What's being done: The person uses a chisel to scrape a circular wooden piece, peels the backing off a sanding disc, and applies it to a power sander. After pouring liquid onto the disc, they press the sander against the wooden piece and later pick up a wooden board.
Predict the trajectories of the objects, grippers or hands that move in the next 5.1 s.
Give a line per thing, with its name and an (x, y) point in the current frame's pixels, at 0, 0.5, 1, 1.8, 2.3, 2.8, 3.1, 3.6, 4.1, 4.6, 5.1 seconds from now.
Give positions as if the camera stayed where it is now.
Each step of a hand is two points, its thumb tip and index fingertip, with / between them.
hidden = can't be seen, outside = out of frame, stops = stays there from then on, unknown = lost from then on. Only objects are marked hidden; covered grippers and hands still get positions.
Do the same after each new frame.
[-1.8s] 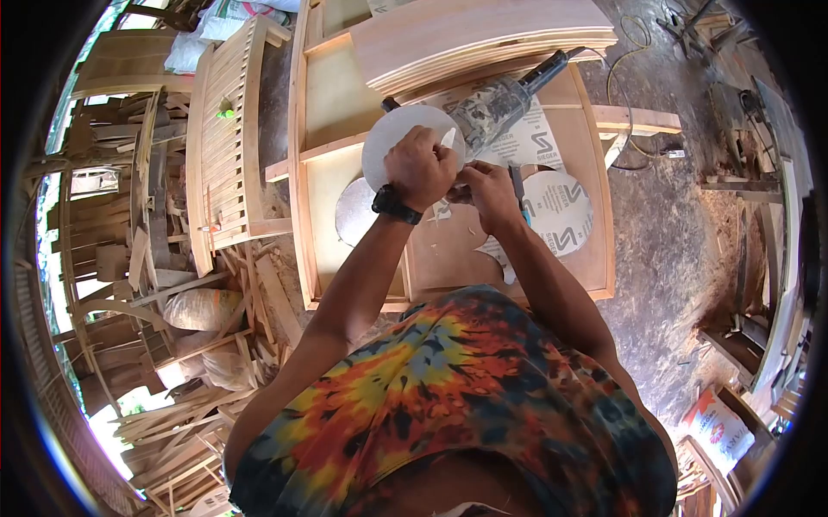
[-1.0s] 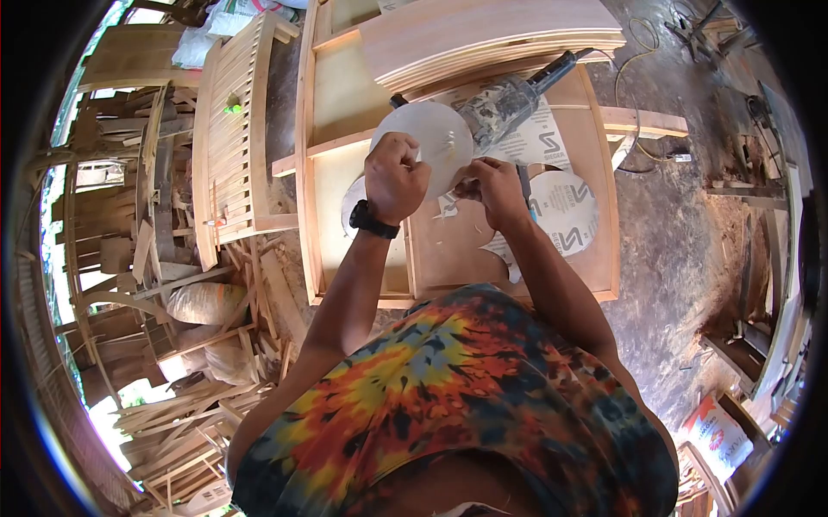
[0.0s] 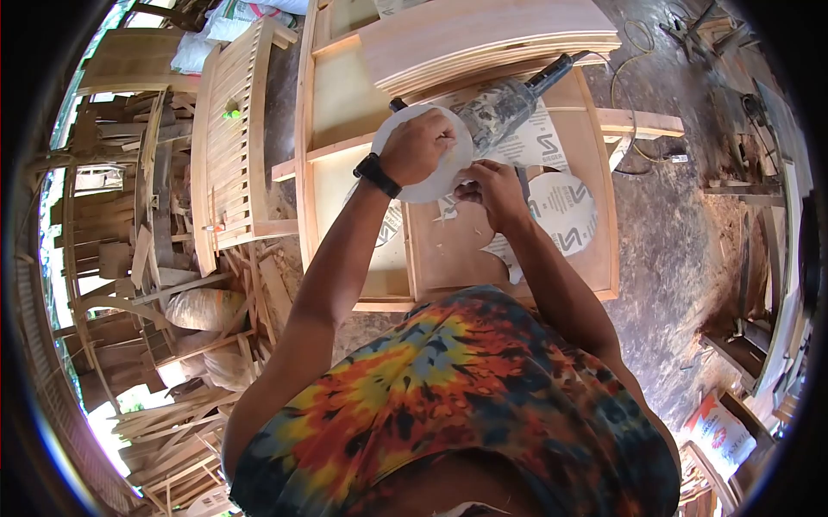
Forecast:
maroon sanding disc with printed back: (561, 213) (561, 213) (561, 213) (561, 213) (561, 213) (561, 213) (568, 207) (455, 251) (475, 244) stops
left hand: (449, 141)/(448, 137) (438, 140)/(438, 130) (452, 140)/(444, 133) (438, 247)/(447, 249) (460, 230)/(475, 238) (385, 238)/(369, 224) (356, 264)/(347, 258) (288, 321)/(287, 317) (239, 317)/(239, 314) (220, 268)/(221, 265) (203, 239)/(203, 237)
right hand: (465, 168)/(459, 171) (465, 169)/(457, 171) (466, 168)/(460, 169) (549, 182)/(545, 175) (539, 225)/(536, 215) (605, 211)/(611, 202) (608, 208)/(611, 205) (477, 274)/(480, 269) (307, 265)/(298, 254) (263, 238)/(264, 229) (282, 258)/(289, 250)

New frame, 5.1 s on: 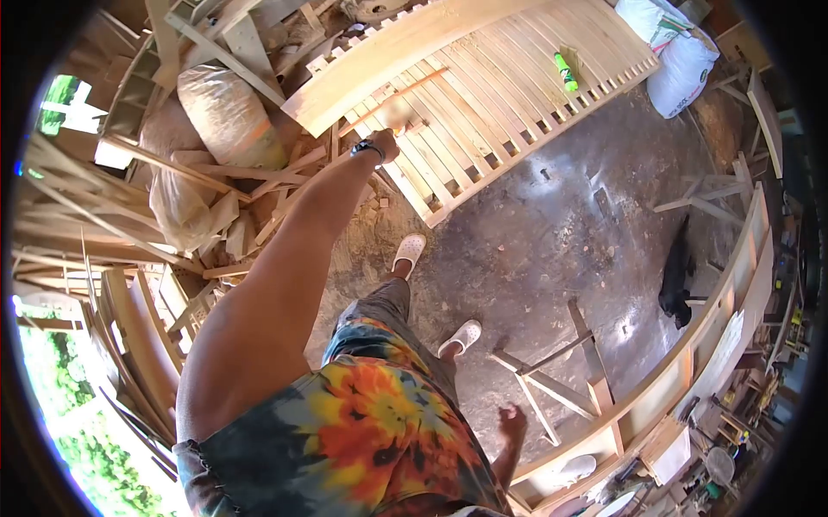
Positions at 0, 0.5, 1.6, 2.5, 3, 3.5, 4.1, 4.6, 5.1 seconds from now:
clear bottle of amber glue: (396, 118) (401, 127) outside outside outside outside stops
left hand: (394, 150)/(389, 136) (404, 125)/(401, 111) outside (602, 492)/(607, 487) (598, 491)/(601, 484) (600, 484)/(602, 477) (599, 485)/(602, 478) stops
right hand: (499, 409)/(506, 403) (460, 405)/(465, 410) (444, 515)/outside outside outside outside stops

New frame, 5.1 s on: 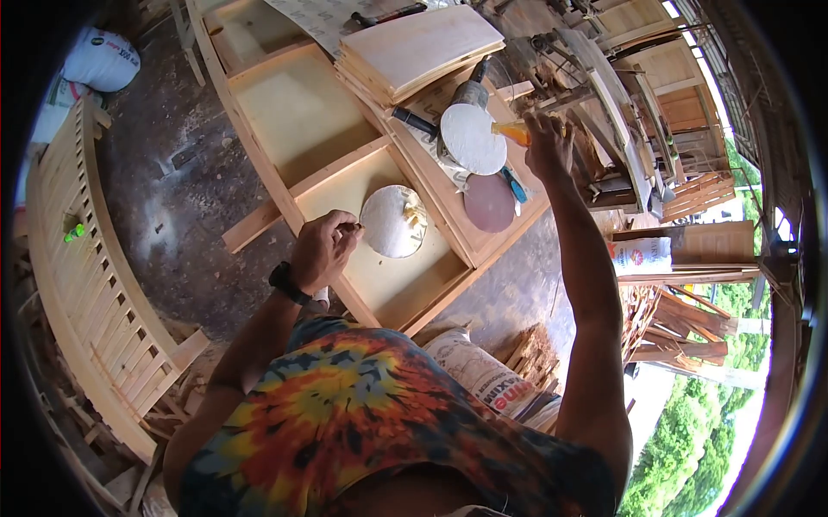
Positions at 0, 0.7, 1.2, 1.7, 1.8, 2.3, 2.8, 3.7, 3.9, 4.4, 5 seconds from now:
clear bottle of amber glue: (516, 132) (505, 125) (518, 150) (499, 117) (492, 120) (521, 155) (517, 145) (546, 188) (535, 221) (466, 257) (432, 265)
left hand: (359, 231)/(353, 224) (358, 227)/(351, 221) (361, 225)/(356, 219) (358, 220)/(354, 211) (359, 217)/(355, 209) (373, 216)/(371, 208) (494, 114)/(492, 106) (478, 110)/(479, 106) (463, 124)/(465, 121) (453, 227)/(452, 218) (416, 246)/(406, 238)
right hand: (534, 145)/(526, 115) (522, 138)/(516, 108) (537, 162)/(532, 132) (518, 130)/(512, 100) (515, 134)/(507, 105) (538, 166)/(535, 137) (518, 161)/(530, 134) (541, 205)/(565, 179) (529, 236)/(555, 212) (467, 276)/(487, 242) (434, 282)/(446, 245)

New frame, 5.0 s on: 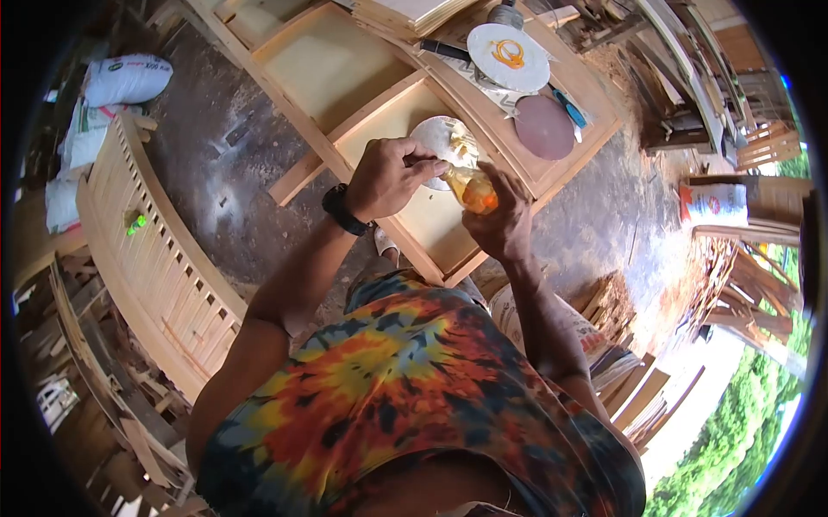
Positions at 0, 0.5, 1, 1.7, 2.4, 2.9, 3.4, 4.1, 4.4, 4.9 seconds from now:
maroon sanding disc with printed back: (543, 127) (543, 127) (537, 126) (530, 127) (583, 130) (588, 118) (599, 64) (511, 57) (507, 60) (517, 67)
clear bottle of amber glue: (471, 189) (463, 198) (369, 138) (354, 133) stops
power sander with round pad: (507, 49) (507, 49) (507, 49) (507, 49) (507, 49) (507, 49) (507, 49) (514, 30) stops
left hand: (443, 166)/(434, 159) (491, 193)/(474, 180) (405, 132)/(367, 125) (389, 133)/(343, 134) (578, 130)/(564, 108) (586, 116)/(568, 89) (548, 103)/(543, 103) (512, 84)/(485, 52) (517, 61)/(488, 33) (506, 54)/(489, 31)
right hand: (475, 208)/(483, 165) (488, 210)/(497, 169) (554, 139)/(572, 132) (553, 139)/(565, 134) (604, 153)/(598, 100) (625, 163)/(598, 118) (624, 106)/(614, 80) (527, 91)/(514, 55) (513, 72)/(496, 32) (505, 74)/(490, 36)

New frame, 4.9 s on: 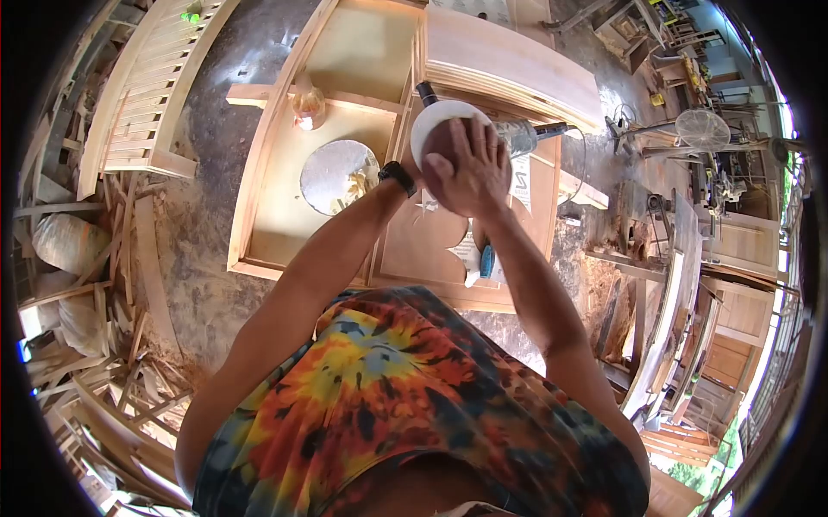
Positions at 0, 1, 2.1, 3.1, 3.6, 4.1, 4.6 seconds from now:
maroon sanding disc with printed back: (461, 163) (479, 154) (430, 136) (450, 164) (460, 134) (479, 186) (526, 205)
left hand: (457, 139)/(471, 114) (470, 154)/(479, 126) unknown
right hand: (432, 151)/(462, 114) (455, 136)/(487, 107) (395, 122)/(430, 85) (417, 150)/(452, 114) (419, 115)/(447, 101) (435, 209)/(468, 157) (530, 228)/(528, 201)

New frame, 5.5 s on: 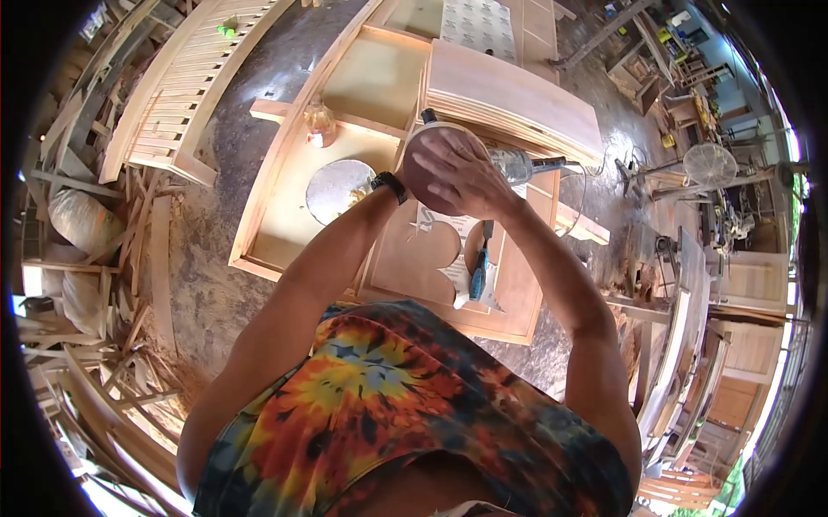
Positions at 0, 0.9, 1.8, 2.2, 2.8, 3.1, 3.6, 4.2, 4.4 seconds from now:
maroon sanding disc with printed back: (444, 169) (464, 189) (473, 188) (454, 218) (545, 205) (460, 149) (437, 163) (469, 190) (462, 210)
power sander with round pad: (498, 162) (494, 164) (494, 164) (488, 166) (471, 167) (504, 166) (492, 161) (490, 166) (486, 165)
left hand: (457, 173)/(461, 145) (457, 181)/(464, 151) (451, 179)/(457, 149) (444, 180)/(452, 154) (447, 182)/(453, 159) (449, 178)/(455, 150) (448, 172)/(451, 140) (447, 183)/(457, 153) (444, 184)/(454, 155)
right hand: (431, 188)/(419, 156) (432, 178)/(450, 150) (445, 180)/(463, 152) (414, 241)/(429, 189) (604, 212)/(575, 181) (441, 151)/(451, 113) (421, 183)/(402, 157) (442, 181)/(455, 154) (432, 207)/(448, 176)

